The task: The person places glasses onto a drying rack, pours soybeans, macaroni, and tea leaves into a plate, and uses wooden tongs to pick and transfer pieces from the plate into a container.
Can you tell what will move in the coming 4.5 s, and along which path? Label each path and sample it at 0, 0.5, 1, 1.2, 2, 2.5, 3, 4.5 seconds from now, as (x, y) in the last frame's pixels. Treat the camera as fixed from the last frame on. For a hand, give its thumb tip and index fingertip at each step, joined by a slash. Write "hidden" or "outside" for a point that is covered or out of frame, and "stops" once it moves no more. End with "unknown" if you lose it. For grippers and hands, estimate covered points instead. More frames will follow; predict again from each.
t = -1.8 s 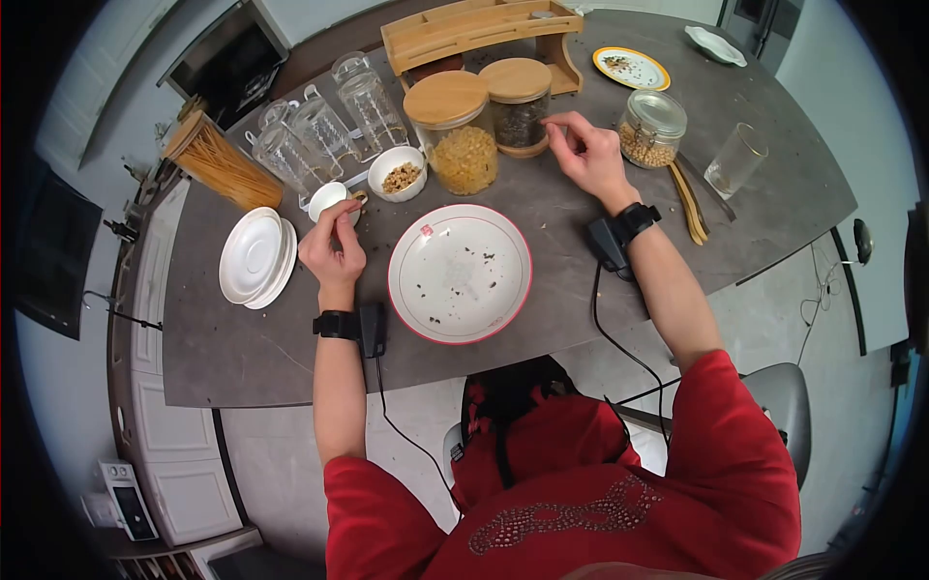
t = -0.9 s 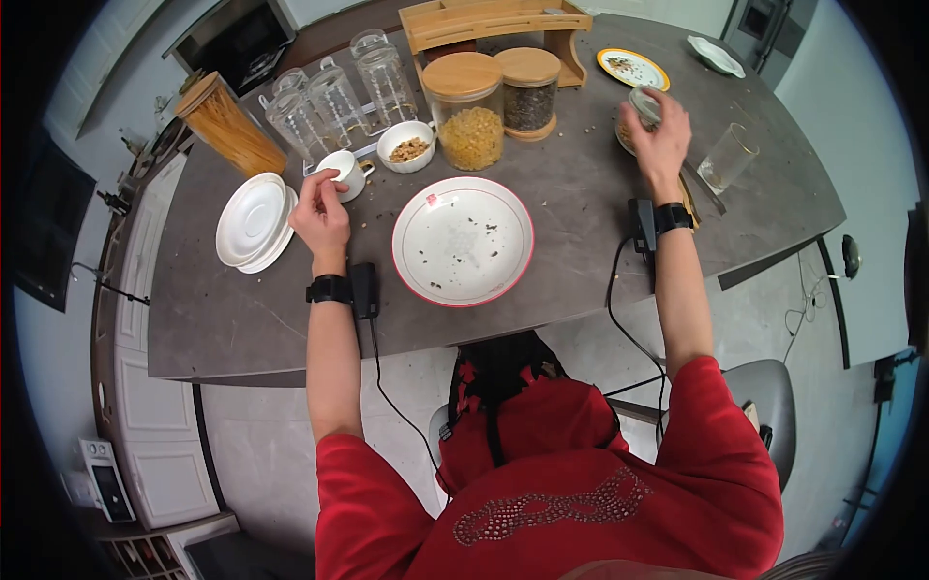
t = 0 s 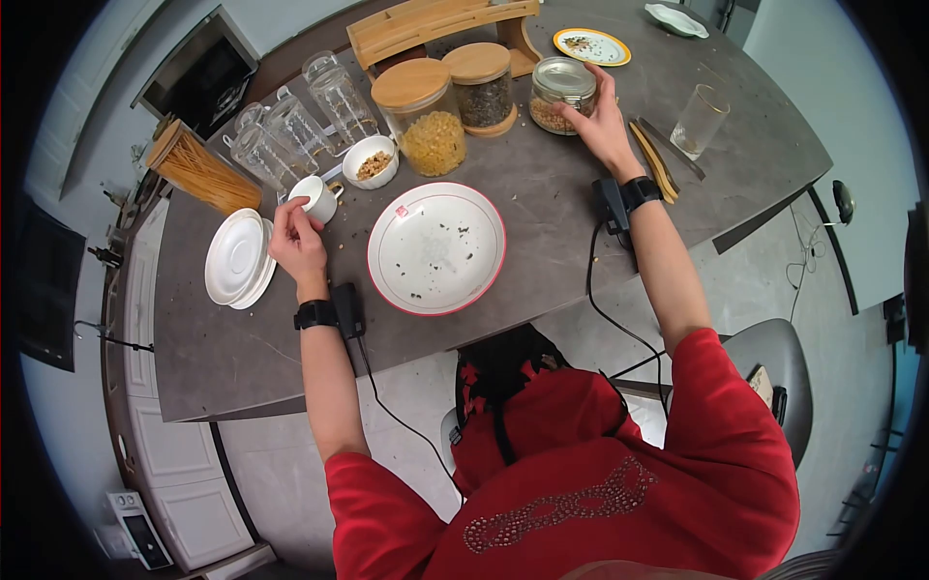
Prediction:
right hand: (554, 105)/(586, 66) (583, 82)/(589, 108) (573, 84)/(578, 121) (571, 85)/(577, 122) (581, 88)/(587, 118) (594, 91)/(579, 106) (597, 95)/(578, 107) (608, 94)/(614, 111)

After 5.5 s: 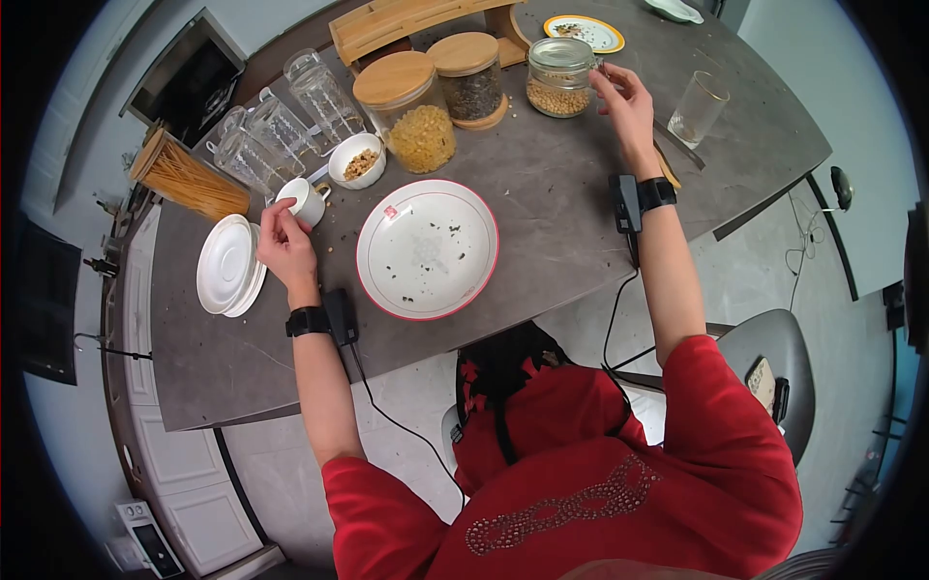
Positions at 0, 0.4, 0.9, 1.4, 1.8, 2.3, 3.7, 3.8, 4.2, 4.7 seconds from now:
clip-top glass jar of soybeans: (559, 78) (556, 84) (553, 85) (549, 84) (549, 87) (549, 88) (574, 111) stops
right hand: (593, 73)/(603, 66) (574, 85)/(591, 77) (565, 100)/(580, 78) (560, 96)/(573, 78) (560, 103)/(566, 89) (557, 106)/(565, 93) (591, 78)/(592, 54) (589, 78)/(595, 47) (596, 85)/(583, 51) (597, 94)/(588, 77)

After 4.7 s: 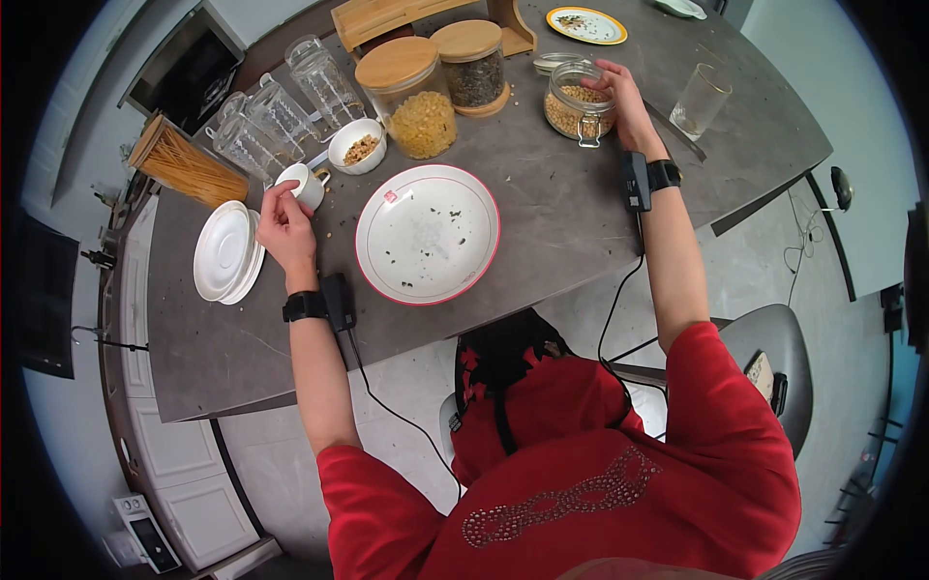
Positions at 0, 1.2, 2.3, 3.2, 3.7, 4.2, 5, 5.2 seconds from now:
clip-top glass jar of soybeans: (578, 103) (520, 104) (393, 155) (392, 166) stops
left hand: (285, 192)/(294, 181) (300, 184)/(303, 175) (386, 216)/(339, 132) (373, 216)/(339, 142) stops
right hand: (600, 83)/(590, 67) (559, 106)/(561, 22) (430, 157)/(399, 87) (437, 171)/(396, 132) (436, 175)/(395, 139) (436, 177)/(396, 141) (425, 173)/(393, 131) (422, 171)/(393, 132)

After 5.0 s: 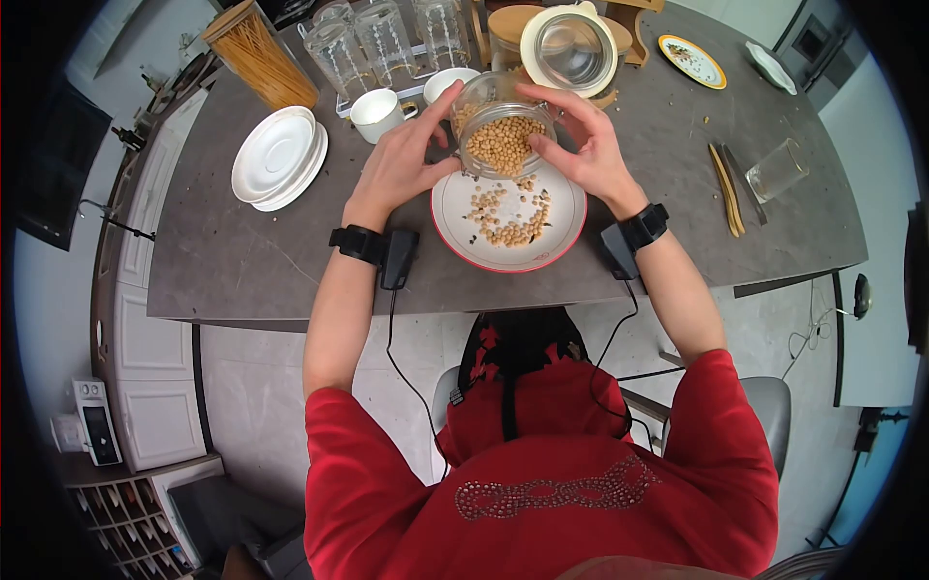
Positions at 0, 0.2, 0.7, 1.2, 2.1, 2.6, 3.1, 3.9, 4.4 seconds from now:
clip-top glass jar of soybeans: (501, 126) (499, 126) (502, 127) (523, 136) (668, 137) (664, 130) (669, 125) (670, 125) (676, 122)
left hand: (455, 164)/(457, 81) (454, 163)/(456, 81) (455, 161)/(460, 83) (466, 165)/(481, 85) (407, 124)/(406, 92) (419, 126)/(424, 97) stops
right hand: (535, 142)/(521, 90) (533, 139)/(521, 91) (533, 135)/(523, 96) (542, 114)/(549, 88) (694, 111)/(688, 104) (692, 107)/(683, 101) (695, 106)/(730, 93) (707, 101)/(735, 89) (703, 128)/(705, 92)

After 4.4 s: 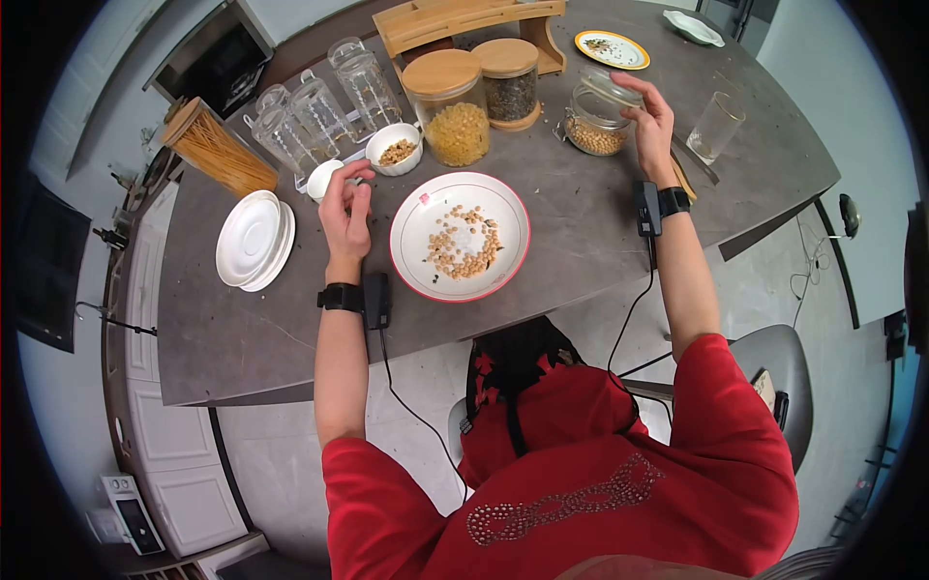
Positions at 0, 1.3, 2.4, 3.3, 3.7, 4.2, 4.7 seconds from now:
clip-top glass jar of soybeans: (599, 116) (588, 107) (586, 101) (587, 109) (589, 111) stops
left hand: (365, 185)/(365, 163) (361, 182)/(369, 167) (367, 174)/(375, 167) (589, 127)/(569, 103) (586, 125)/(582, 115) (595, 109)/(589, 101) (600, 117)/(590, 104)
right hand: (626, 113)/(618, 78) (564, 134)/(575, 89) (571, 116)/(579, 90) (613, 88)/(597, 88) (605, 90)/(600, 91) (602, 97)/(597, 94) (597, 93)/(602, 96)

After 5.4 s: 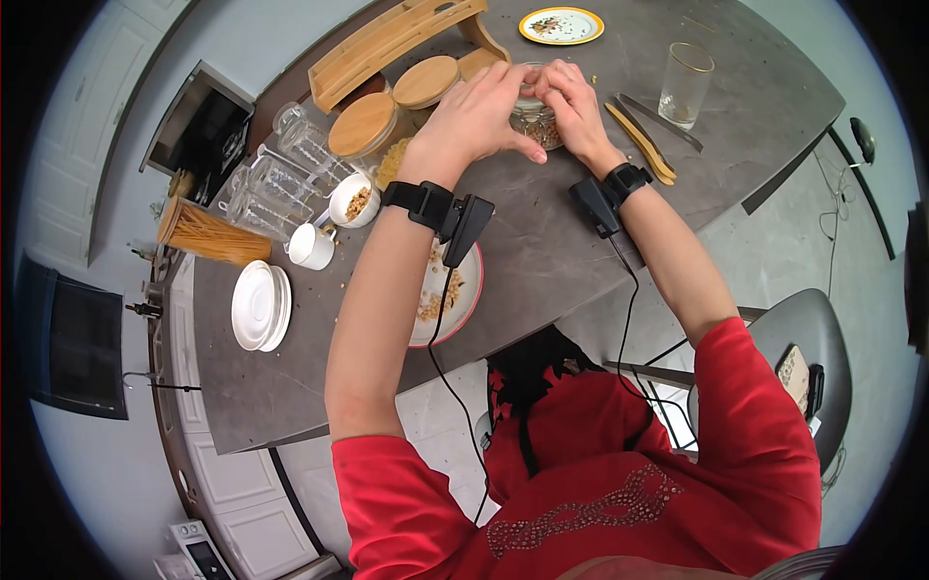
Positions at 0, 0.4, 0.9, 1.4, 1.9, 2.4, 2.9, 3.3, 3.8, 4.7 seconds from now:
clip-top glass jar of soybeans: (536, 117) (541, 118) (534, 118) (517, 96) (541, 83) stops
round wooden lid of the macaroni jar: (361, 123) (361, 123) (361, 123) (361, 123) (361, 123) (361, 123) (361, 123) (361, 123) (363, 132) (343, 96)
left hand: (537, 155)/(526, 76) (541, 165)/(532, 68) (524, 158)/(528, 67) (477, 146)/(479, 69) (315, 192)/(303, 177) (310, 218)/(318, 215) (333, 210)/(327, 200) (341, 210)/(327, 195) (352, 165)/(319, 128) (375, 102)/(339, 89)
right hand: (540, 92)/(537, 92) (544, 89)/(535, 89) (536, 84)/(535, 86) (526, 94)/(514, 79) (469, 121)/(459, 107) (399, 151)/(408, 97) (403, 187)/(412, 110) (407, 197)/(403, 126) (401, 206)/(412, 150) (406, 206)/(406, 148)

